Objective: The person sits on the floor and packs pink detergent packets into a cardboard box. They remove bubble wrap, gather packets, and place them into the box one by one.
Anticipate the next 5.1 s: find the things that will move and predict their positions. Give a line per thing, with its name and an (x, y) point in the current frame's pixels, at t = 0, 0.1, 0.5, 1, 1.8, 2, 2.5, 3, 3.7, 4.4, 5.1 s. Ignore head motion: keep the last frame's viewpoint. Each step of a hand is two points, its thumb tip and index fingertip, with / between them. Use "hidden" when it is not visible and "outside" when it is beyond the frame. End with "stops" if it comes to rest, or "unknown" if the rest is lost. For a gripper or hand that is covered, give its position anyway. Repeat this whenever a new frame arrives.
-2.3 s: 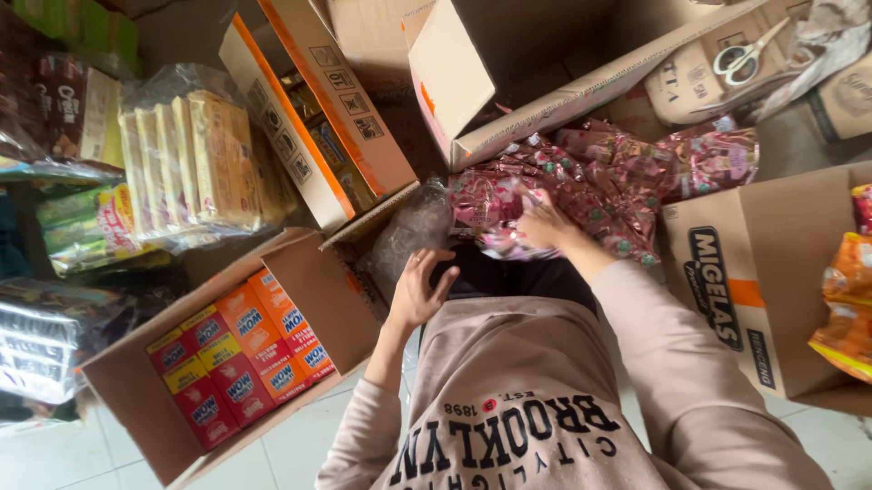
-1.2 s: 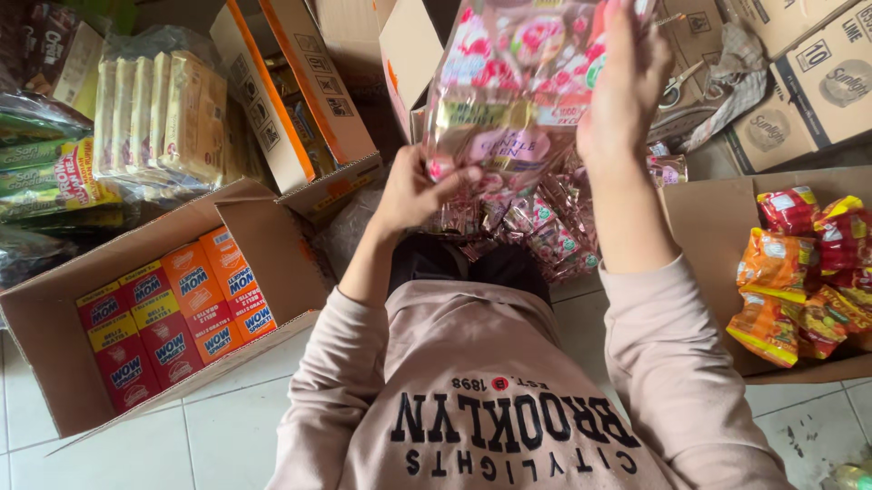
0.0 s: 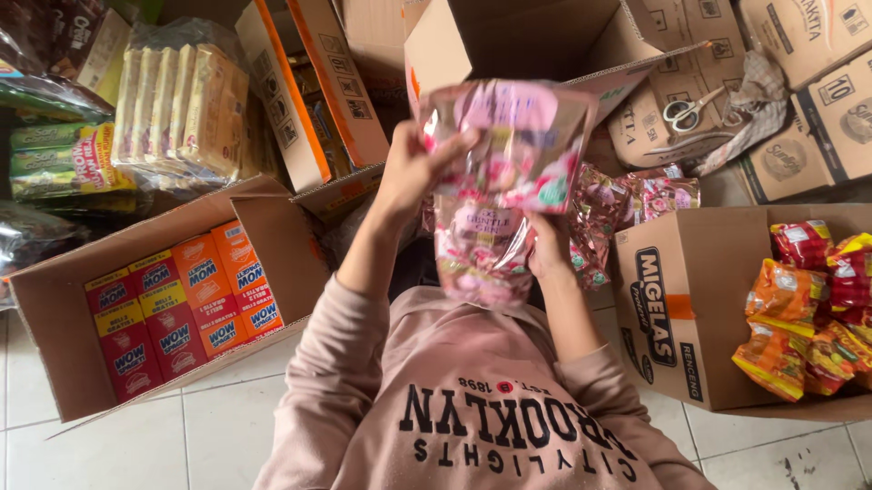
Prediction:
bunch of pink detergent packets: (501, 170) (501, 183) (500, 212) (497, 158) (526, 136) (574, 77) outside outside (472, 105) (468, 127) (465, 91)
left hand: (467, 141)/(456, 144) (448, 161)/(433, 165) (429, 220)/(449, 180) (450, 197)/(457, 164) (500, 182)/(483, 117) (512, 89)/(513, 56) (488, 27)/(484, 12) (449, 40)/(443, 28) (430, 47)/(427, 40) (443, 43)/(440, 35) (463, 46)/(455, 31)
right hand: (532, 199)/(531, 187) (534, 187)/(533, 172) (561, 191)/(549, 163) (537, 191)/(526, 170) (530, 200)/(528, 185) (570, 142)/(573, 117) outside (537, 30)/(525, 7) (502, 112)/(494, 115) (491, 138)/(488, 143) (486, 106)/(483, 109)

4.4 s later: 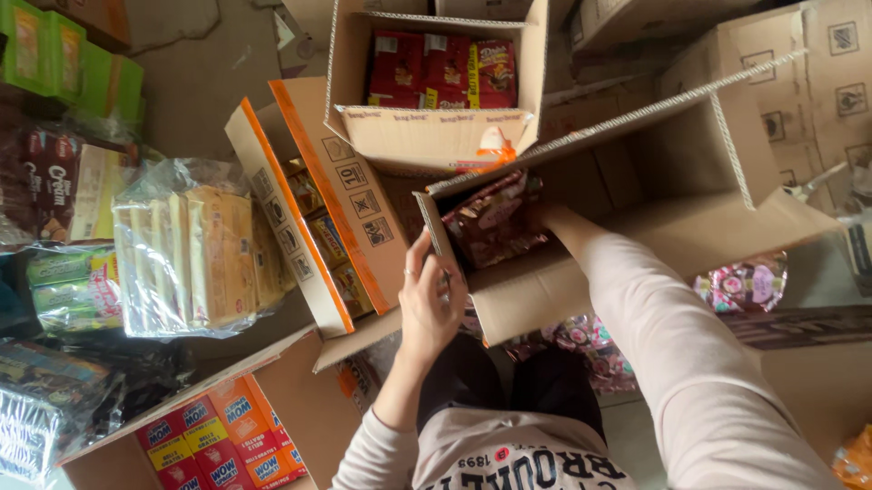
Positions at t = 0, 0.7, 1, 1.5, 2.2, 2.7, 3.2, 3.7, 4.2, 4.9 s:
bunch of pink detergent packets: hidden hidden hidden (500, 403) (491, 325) (486, 326) (543, 427) (621, 461) (585, 292) (487, 217)
left hand: (454, 275)/(450, 270) (480, 290)/(469, 271) (491, 346)/(478, 320) (481, 397)/(475, 382) (468, 382)/(462, 362) (471, 374)/(453, 349) (479, 395)/(465, 340) (493, 399)/(549, 353) (491, 258)/(504, 238) (490, 274)/(492, 296)
right hand: (520, 239)/(516, 237) (513, 248)/(509, 243) (541, 298)/(531, 282) (520, 340)/(515, 327) (486, 326)/(505, 315) (488, 322)/(495, 313) (570, 390)/(578, 363) (686, 379)/(681, 356) (620, 256)/(617, 238) (491, 209)/(494, 174)

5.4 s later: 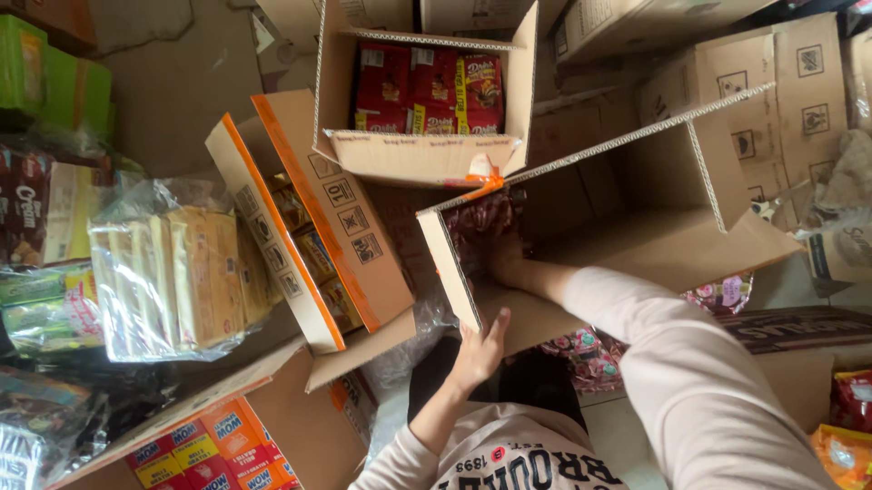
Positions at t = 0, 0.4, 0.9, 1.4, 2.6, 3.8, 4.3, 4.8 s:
bunch of pink detergent packets: (484, 225) (499, 222) (488, 224) (487, 258) stops
bunch of pink detergent packets: hidden hidden hidden (575, 420) (493, 328) (495, 465) outside outside
left hand: (505, 314)/(470, 284) (510, 311)/(470, 284) (509, 310)/(473, 275) (566, 385)/(556, 352) (517, 425)/(508, 393) (468, 446)/(473, 423) (458, 466)/(474, 443) (453, 456)/(481, 431)
right hand: (481, 251)/(463, 223) (474, 243)/(462, 223) (477, 259)/(465, 245) (596, 346)/(595, 326) (494, 336)/(513, 329) (522, 479)/(515, 481) outside outside

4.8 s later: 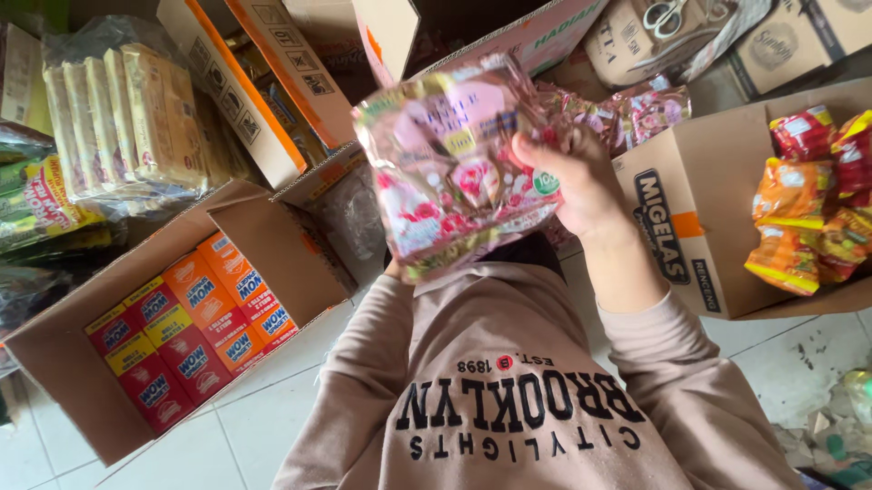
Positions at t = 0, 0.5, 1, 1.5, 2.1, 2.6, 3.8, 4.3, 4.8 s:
bunch of pink detergent packets: (463, 166) (503, 186) (542, 124) (527, 138) outside outside (437, 86) (452, 18) (452, 18)
left hand: (435, 183)/(459, 179) (473, 181)/(471, 162) (518, 153)/(522, 131) (516, 134)/(504, 149) outside (468, 63)/(445, 71) (474, 69)/(452, 62) (479, 72)/(464, 69) (513, 121)/(514, 105)
right hand: (522, 149)/(522, 144) (539, 182)/(540, 182) (552, 167)/(493, 172) (605, 127)/(570, 88) outside outside (428, 77)/(433, 74) (489, 38)/(489, 21) (546, 148)/(550, 146)

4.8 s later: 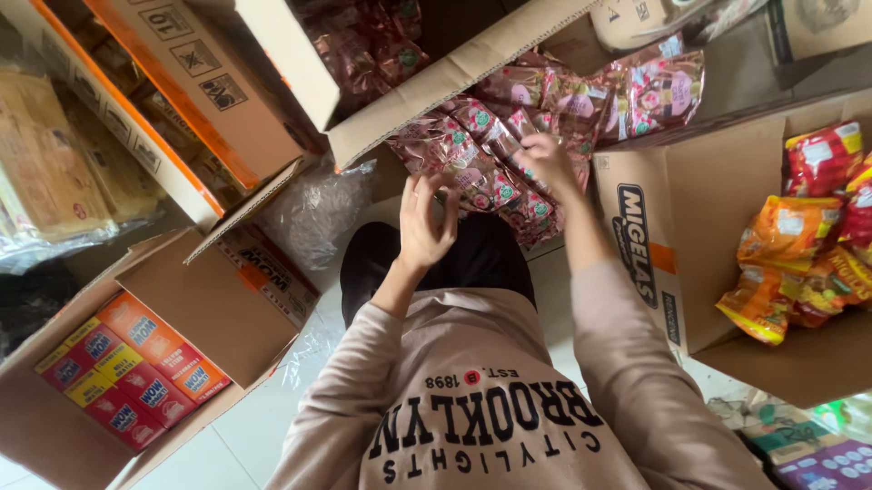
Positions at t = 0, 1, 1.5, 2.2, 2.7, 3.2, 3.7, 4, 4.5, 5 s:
bunch of pink detergent packets: (456, 163) (451, 154) (489, 171) outside outside outside stops
bunch of pink detergent packets: hidden hidden hidden (467, 166) (467, 166) (467, 166) (467, 166) (450, 156) (438, 169) (413, 270)
left hand: (452, 192)/(450, 178) (469, 233)/(464, 207) (421, 202)/(414, 173) (285, 10)/outside (397, 34)/(387, 42) (483, 94)/(476, 65) (469, 186)/(467, 165) (452, 244)/(444, 212) (469, 265)/(463, 234) (429, 212)/(413, 174)
right hand: (514, 156)/(522, 144) (464, 190)/(485, 185) (512, 205)/(520, 200) outside (493, 15)/outside (513, 92)/(503, 89) (505, 173)/(510, 152) (489, 187)/(532, 149) (476, 202)/(501, 197) (485, 241)/(487, 219)

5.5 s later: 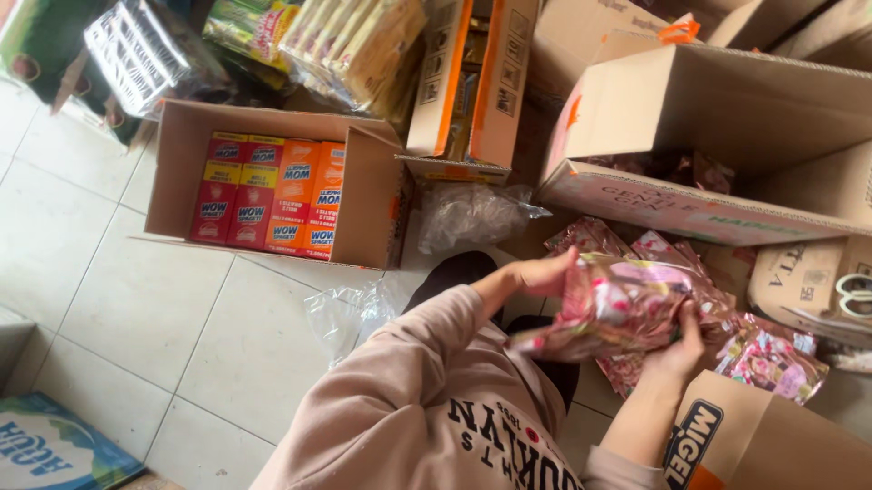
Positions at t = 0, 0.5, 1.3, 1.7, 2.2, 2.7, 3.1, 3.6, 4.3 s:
bunch of pink detergent packets: (620, 306) (611, 303) (795, 159) (828, 165) (718, 179) stops
bunch of pink detergent packets: hidden hidden (619, 301) (619, 301) (619, 301) (619, 301) (609, 295) (607, 268) (569, 308)
left hand: (573, 246)/(614, 262) (591, 292)/(565, 224) (730, 183)/(718, 88) (765, 175)/(806, 105) (770, 180)/(788, 159) (744, 265)/(769, 247) (650, 297)/(664, 283) (577, 254)/(570, 267) (538, 309)/(549, 307)
right hand: (690, 304)/(699, 291) (682, 274)/(692, 275) (785, 232)/outside (824, 202)/outside (831, 221)/(841, 213) (660, 318)/(702, 331) (635, 318)/(665, 338) (609, 293)/(606, 308) (558, 321)/(566, 332)

